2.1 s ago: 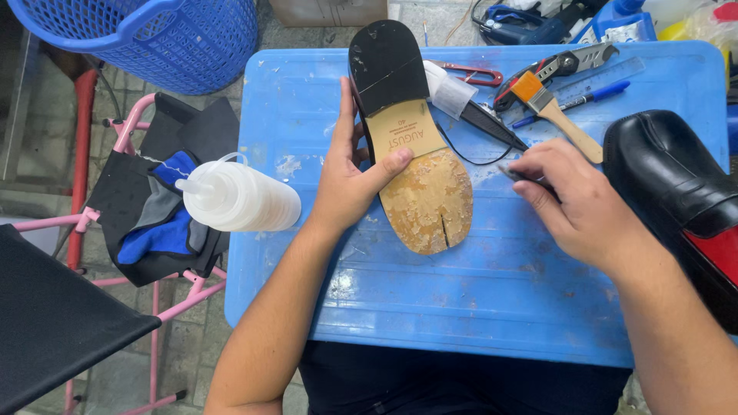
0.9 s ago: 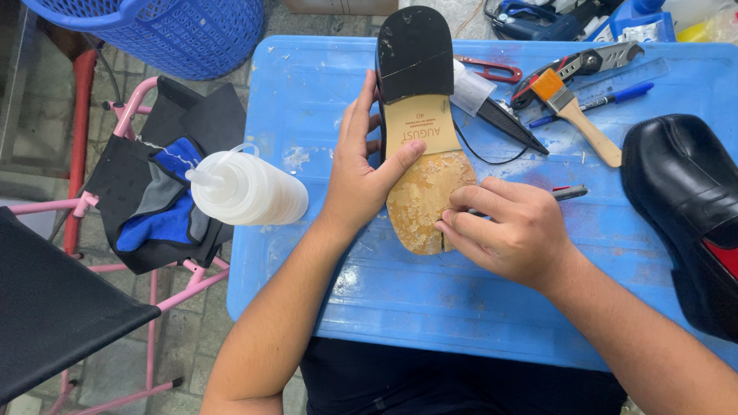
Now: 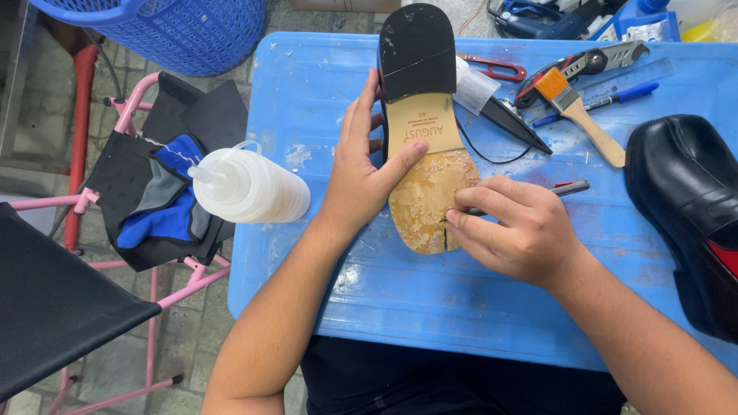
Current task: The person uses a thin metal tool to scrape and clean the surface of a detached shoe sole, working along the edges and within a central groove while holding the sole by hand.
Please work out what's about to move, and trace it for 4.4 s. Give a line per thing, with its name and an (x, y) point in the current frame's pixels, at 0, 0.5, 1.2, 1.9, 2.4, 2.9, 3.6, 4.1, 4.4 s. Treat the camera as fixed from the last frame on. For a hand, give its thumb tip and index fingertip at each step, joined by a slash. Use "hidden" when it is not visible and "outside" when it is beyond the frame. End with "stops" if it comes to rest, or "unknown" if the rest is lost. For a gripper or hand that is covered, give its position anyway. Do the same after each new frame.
black split-toe shoe with tan sole: (424, 130) (422, 133) (423, 133) (424, 132) (419, 132) (419, 132) (414, 130) (409, 116) (413, 113)
slim grey and red craft knife: (521, 202) (522, 199) (517, 194) (515, 194) (532, 177) (574, 193) stops
left hand: (425, 146)/(374, 67) (423, 147)/(373, 70) (424, 147)/(374, 72) (426, 147)/(374, 67) (415, 143)/(371, 76) (422, 233)/(421, 216) (448, 242)/(442, 208) (417, 214)/(423, 201) (422, 206)/(407, 198)
right hand: (452, 220)/(458, 220) (452, 220)/(459, 224) (444, 222)/(460, 225) (450, 230)/(463, 225) (498, 170)/(507, 163) (444, 259)/(454, 149) (440, 249)/(445, 160) (457, 223)/(459, 157) (457, 222)/(461, 158)

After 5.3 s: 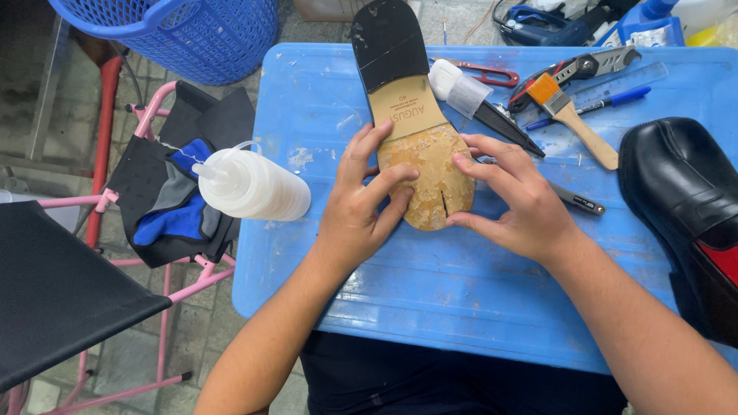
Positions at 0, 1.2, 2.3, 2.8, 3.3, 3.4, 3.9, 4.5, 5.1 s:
slim grey and red craft knife: (562, 194) (500, 200) stops
left hand: (413, 191)/(417, 170) (407, 128)/(372, 71) (405, 129)/(369, 73) stops
right hand: (449, 225)/(453, 160) (481, 214)/(475, 193) (462, 213)/(452, 201) (468, 210)/(455, 200) (464, 212)/(447, 202) (460, 212)/(449, 202) (464, 209)/(453, 199) (467, 208)/(453, 199) (462, 215)/(448, 203)

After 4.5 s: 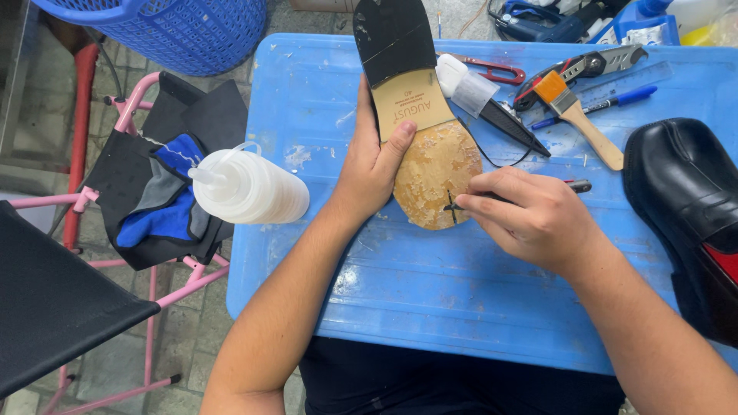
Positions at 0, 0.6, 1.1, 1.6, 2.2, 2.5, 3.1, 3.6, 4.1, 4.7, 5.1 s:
black split-toe shoe with tan sole: (414, 112) (412, 112) (409, 113) (407, 115) (401, 117) (400, 115) (397, 116) (399, 112) stops
slim grey and red craft knife: (519, 197) (513, 197) (523, 194) (532, 181) (573, 197) stops
left hand: (408, 123)/(368, 68) (406, 126)/(368, 69) (405, 125)/(369, 66) (408, 134)/(347, 85) (448, 216)/(453, 202) (451, 218)/(452, 209) (456, 215)/(458, 196) (453, 218)/(452, 204) (454, 211)/(459, 191) (447, 224)/(456, 194) (452, 210)/(455, 187)
right hand: (476, 209)/(462, 200) (470, 216)/(456, 203) (485, 208)/(484, 192) (510, 171)/(511, 153) (467, 190)/(462, 145) (467, 191)/(461, 145) (472, 187)/(459, 145) (474, 183)/(461, 141) (473, 183)/(458, 138) (474, 183)/(465, 136) (474, 181)/(464, 136)

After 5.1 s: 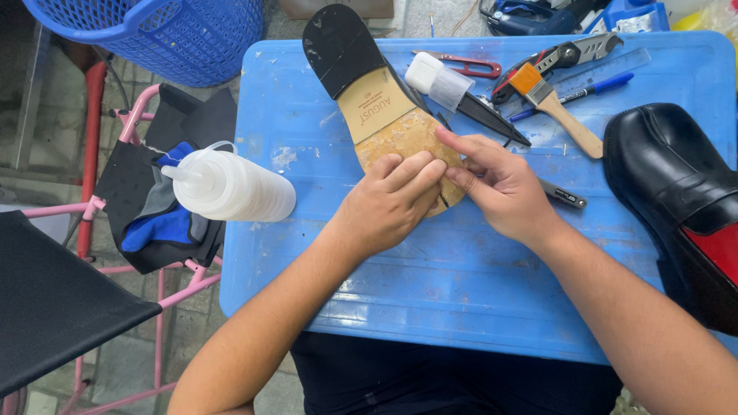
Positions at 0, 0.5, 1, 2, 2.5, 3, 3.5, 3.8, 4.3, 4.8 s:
left hand: (431, 205)/(433, 182) (430, 207)/(419, 197) (433, 208)/(427, 179) (429, 212)/(427, 196) (440, 218)/(447, 196) (438, 208)/(423, 200) (445, 215)/(423, 215) (419, 201)/(425, 182) (423, 205)/(429, 190) (445, 208)/(442, 194)
right hand: (451, 176)/(439, 133) (453, 174)/(441, 132) (450, 175)/(439, 133) (459, 177)/(442, 177) (451, 189)/(448, 181) (447, 202)/(441, 192) (446, 202)/(445, 195) (445, 198)/(442, 195) (457, 201)/(453, 199) (455, 204)/(457, 199)

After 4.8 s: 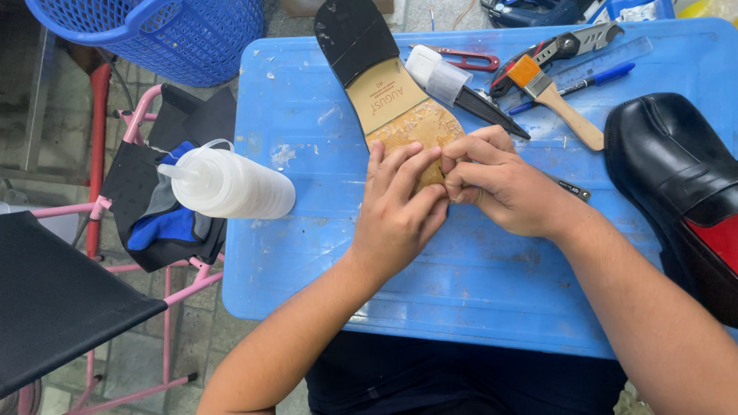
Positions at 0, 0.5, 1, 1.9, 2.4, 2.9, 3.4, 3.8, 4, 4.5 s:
black split-toe shoe with tan sole: (387, 100) (386, 99) (389, 98) (388, 102) (413, 109) (419, 110) (416, 108) (414, 108) stops
left hand: (445, 205)/(442, 190) (449, 205)/(439, 201) (443, 208)/(435, 204) (412, 189)/(386, 146) (397, 156)/(366, 107) (403, 160)/(374, 109) (401, 159)/(373, 109) (400, 161)/(369, 113) stops
right hand: (455, 200)/(457, 195) (453, 200)/(456, 193) (454, 193)/(441, 189) (455, 193)/(459, 184) (423, 223)/(412, 205) (430, 214)/(420, 205) (433, 217)/(433, 205) (438, 216)/(438, 206) (435, 224)/(428, 208) (434, 228)/(431, 222)

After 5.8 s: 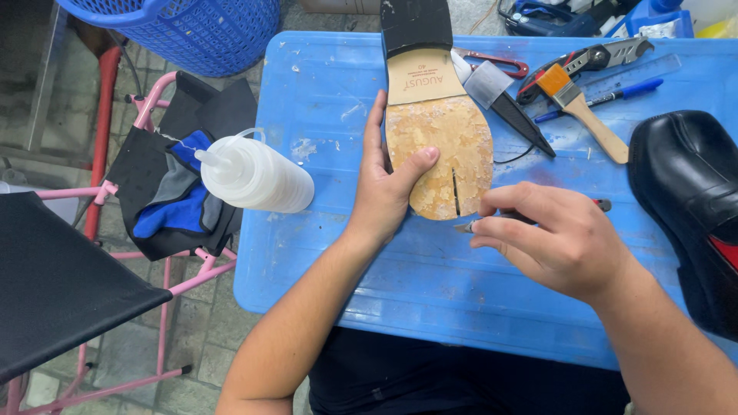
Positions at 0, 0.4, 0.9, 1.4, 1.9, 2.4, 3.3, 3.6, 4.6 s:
black split-toe shoe with tan sole: (429, 100) (430, 101) (432, 99) (428, 96) (427, 98) (423, 104) stops
slim grey and red craft knife: (533, 216) (536, 217) (530, 217) (519, 214) (544, 176) (569, 199) stops
left hand: (431, 150)/(383, 92) (433, 151)/(385, 96) (433, 151)/(385, 97) (430, 148)/(385, 97) (428, 147)/(384, 98) (424, 163)/(382, 110) (446, 241)/(440, 229) (456, 240)/(443, 221) (451, 234)/(447, 221)
right hand: (480, 244)/(484, 229) (473, 236)/(473, 223) (469, 234)/(450, 216) (467, 227)/(453, 208) (515, 179)/(528, 158) (475, 197)/(481, 131) (462, 209)/(476, 140) stops

